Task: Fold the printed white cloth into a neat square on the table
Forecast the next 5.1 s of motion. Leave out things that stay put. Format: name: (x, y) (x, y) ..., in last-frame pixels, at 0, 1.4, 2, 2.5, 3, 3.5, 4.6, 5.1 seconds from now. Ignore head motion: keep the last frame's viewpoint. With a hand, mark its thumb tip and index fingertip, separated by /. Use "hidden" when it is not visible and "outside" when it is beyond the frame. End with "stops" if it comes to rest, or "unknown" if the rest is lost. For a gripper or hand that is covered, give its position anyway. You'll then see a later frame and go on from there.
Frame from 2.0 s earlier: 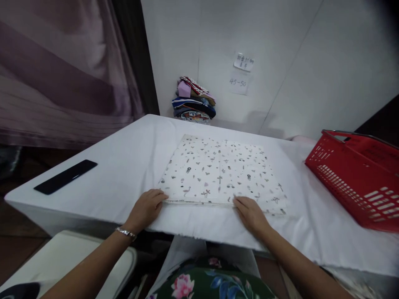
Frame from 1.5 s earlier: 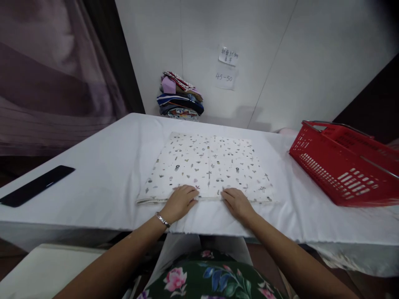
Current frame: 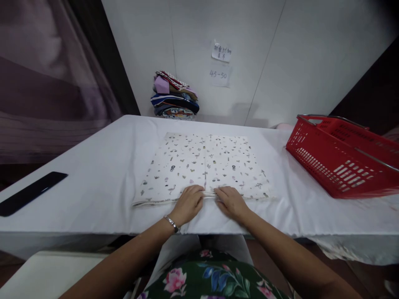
left hand: (201, 199)/(205, 201) (202, 203)/(205, 203) (204, 203)/(206, 201) (195, 202)/(202, 199) (185, 199)/(198, 191) (193, 199)/(196, 200) stops
right hand: (218, 201)/(213, 191) (216, 203)/(215, 205) (215, 204)/(213, 204) (216, 202)/(212, 200) stops

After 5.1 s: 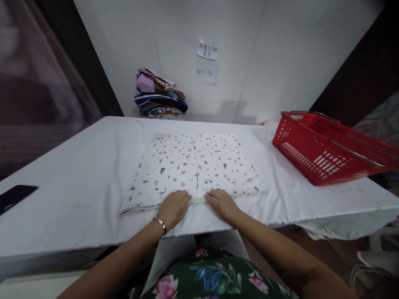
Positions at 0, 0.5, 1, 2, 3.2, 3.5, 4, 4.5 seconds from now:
left hand: (186, 204)/(192, 200) (186, 201)/(191, 198) (187, 195)/(191, 192) (211, 194)/(214, 191) (220, 197)/(223, 195) (220, 196)/(222, 195) (220, 198)/(223, 198) (203, 200)/(211, 199)
right hand: (209, 202)/(204, 198) (232, 198)/(225, 192) (233, 195)/(227, 190) (231, 197)/(226, 194) (234, 197)/(228, 192) (243, 193)/(238, 188) (249, 191)/(245, 190) (258, 191)/(250, 189)

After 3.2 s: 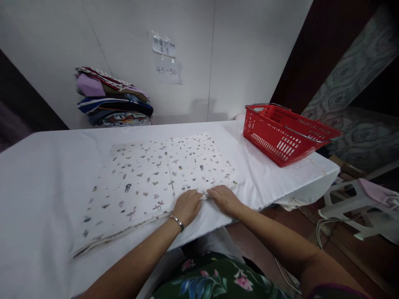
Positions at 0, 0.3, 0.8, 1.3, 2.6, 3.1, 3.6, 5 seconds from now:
printed white cloth: (162, 179) (161, 178) (161, 178) (167, 178) (168, 176) (170, 176) (170, 175) (167, 170)
left hand: (199, 202)/(202, 199) (199, 200)/(201, 199) (200, 203)/(202, 201) (180, 210)/(189, 207) (151, 153)/(147, 148) (115, 146)/(108, 150) (117, 142)/(110, 142) unknown
right hand: (212, 198)/(207, 194) (222, 191)/(216, 187) (227, 188)/(223, 188) (235, 186)/(228, 185) (163, 150)/(165, 144) (206, 136)/(209, 135) (205, 135)/(208, 136) (227, 169)/(227, 163)

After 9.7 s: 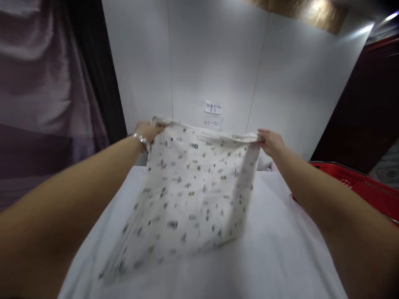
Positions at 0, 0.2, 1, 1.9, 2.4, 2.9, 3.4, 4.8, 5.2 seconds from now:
printed white cloth: (195, 193) (202, 136) (207, 219) (208, 233) (210, 230) stops
right hand: (257, 135)/(257, 129) (266, 96)/(269, 89) (274, 260)/(270, 252) (264, 290)/(256, 284) (236, 281)/(231, 283) (237, 280)/(231, 281) (235, 287)/(230, 282) (235, 279)/(230, 277) (236, 293)/(228, 284)

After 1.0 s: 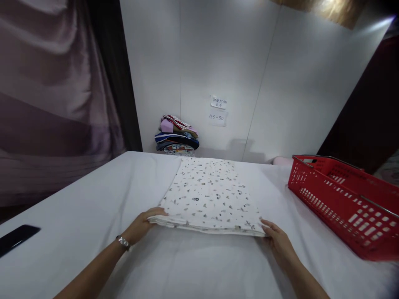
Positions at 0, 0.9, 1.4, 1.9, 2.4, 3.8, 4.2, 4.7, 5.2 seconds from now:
printed white cloth: (209, 193) (209, 202) (210, 201) (210, 200) (210, 200) (210, 200) (210, 200) stops
left hand: (163, 221)/(167, 218) (174, 253)/(179, 241) (202, 238)/(202, 241) (203, 241)/(209, 243) (210, 241)/(211, 242) (216, 238)/(217, 239) (216, 241)/(218, 243) (217, 245)/(219, 247) (218, 247)/(218, 249)
right hand: (262, 227)/(260, 222) (251, 244)/(245, 240) (229, 238)/(225, 240) (230, 238)/(225, 239) (229, 242)/(224, 239) (229, 237)/(225, 236) (229, 245)/(223, 239) (230, 244)/(225, 242) (230, 245)/(225, 244)

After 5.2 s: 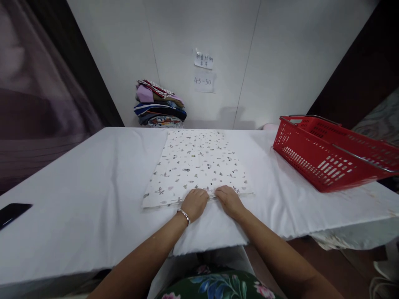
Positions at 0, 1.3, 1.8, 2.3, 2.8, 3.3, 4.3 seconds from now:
left hand: (208, 199)/(208, 200) (207, 197)/(207, 199) (207, 197)/(207, 198) (207, 197)/(207, 198) (208, 197)/(215, 193) (225, 193)/(229, 192) (228, 195)/(230, 196)
right hand: (218, 196)/(213, 196) (250, 192)/(244, 188) (252, 187)/(254, 194) (252, 187)/(255, 192) (249, 192)/(245, 191) (244, 192)/(242, 194) (247, 194)/(244, 193)

